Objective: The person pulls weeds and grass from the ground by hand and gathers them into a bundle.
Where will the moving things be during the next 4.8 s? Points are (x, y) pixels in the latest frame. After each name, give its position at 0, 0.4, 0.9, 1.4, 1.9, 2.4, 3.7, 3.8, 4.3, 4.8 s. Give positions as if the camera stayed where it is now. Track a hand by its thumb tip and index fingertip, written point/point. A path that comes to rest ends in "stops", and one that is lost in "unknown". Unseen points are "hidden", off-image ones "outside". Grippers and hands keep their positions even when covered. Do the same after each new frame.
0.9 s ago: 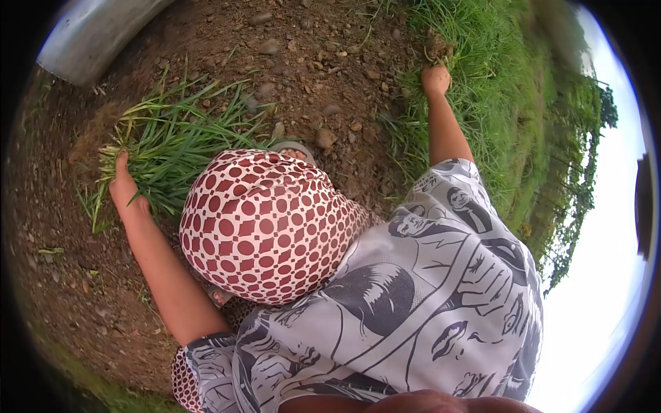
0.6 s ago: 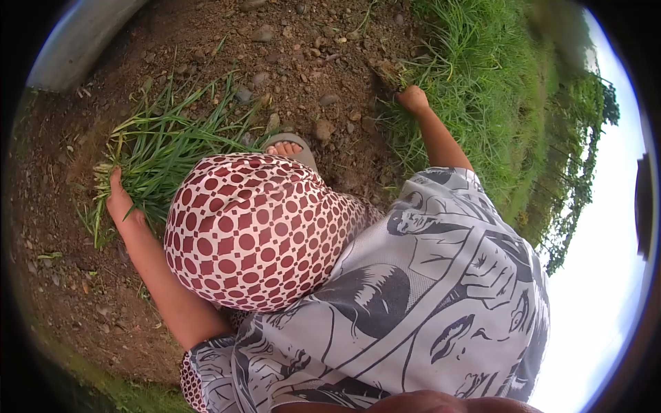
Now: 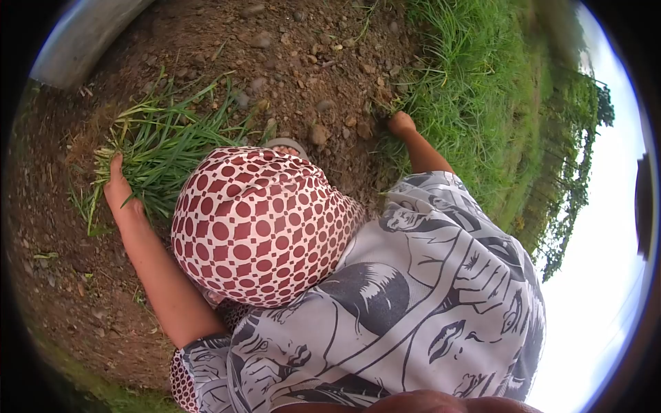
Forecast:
large bundle of green grass with roots: (157, 148) (154, 151) (154, 152) (153, 153) (153, 158) (148, 155) (142, 165) (146, 162) (147, 155) (141, 157)
small grass clump with muddy roots: (393, 116) (418, 96) (417, 74) (403, 82) (409, 96) (412, 91) (378, 67) (392, 51) (361, 50) (340, 34)
left hand: (118, 151)/(123, 161) (112, 153)/(118, 161) (113, 158)/(119, 168) (112, 160)/(118, 171) (117, 158)/(117, 176) (111, 162)/(115, 180) (110, 174)/(118, 182) (110, 174)/(117, 185) (118, 156)/(122, 165) (116, 161)/(120, 174)
right hand: (388, 121)/(394, 120) (413, 104)/(421, 102) (415, 80)/(421, 77) (400, 88)/(405, 88) (411, 94)/(413, 95) (413, 103)/(413, 104) (377, 71)/(381, 74) (386, 56)/(393, 59) (363, 56)/(368, 53) (339, 41)/(348, 37)

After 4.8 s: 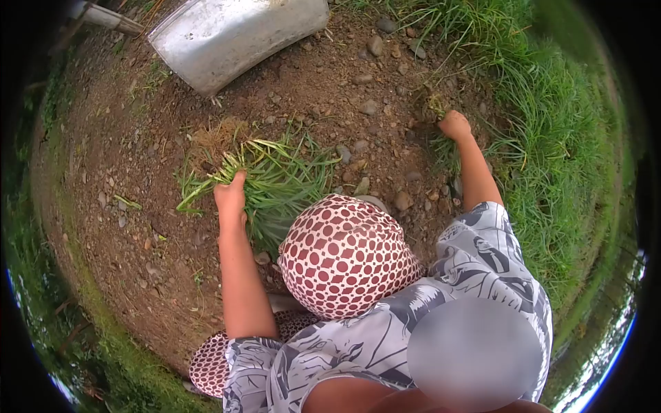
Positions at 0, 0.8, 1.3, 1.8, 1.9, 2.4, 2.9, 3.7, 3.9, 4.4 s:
large bundle of green grass with roots: (263, 176) (263, 181) (271, 181) (272, 165) (283, 158) (436, 48) (418, 47) (233, 157) (197, 174) (156, 319)
small grass clump with muddy roots: (442, 114) (411, 18) (302, 110) hidden hidden hidden hidden hidden hidden hidden
left hand: (241, 170)/(241, 181) (248, 174)/(244, 189) (253, 174)/(251, 185) (236, 180)/(258, 170) (240, 172)/(265, 158) (243, 156)/(260, 147) (244, 158)/(251, 152) (213, 143)/(230, 139) (153, 171)/(165, 165) (172, 306)/(171, 314)
right hand: (441, 120)/(448, 117) (400, 34)/(414, 27) (295, 125)/(310, 98) (262, 177)/(282, 141) (271, 165)/(287, 138) (424, 41)/(454, 27) (407, 35)/(426, 10) (243, 165)/(218, 131) (191, 211)/(155, 205) (167, 291)/(147, 291)

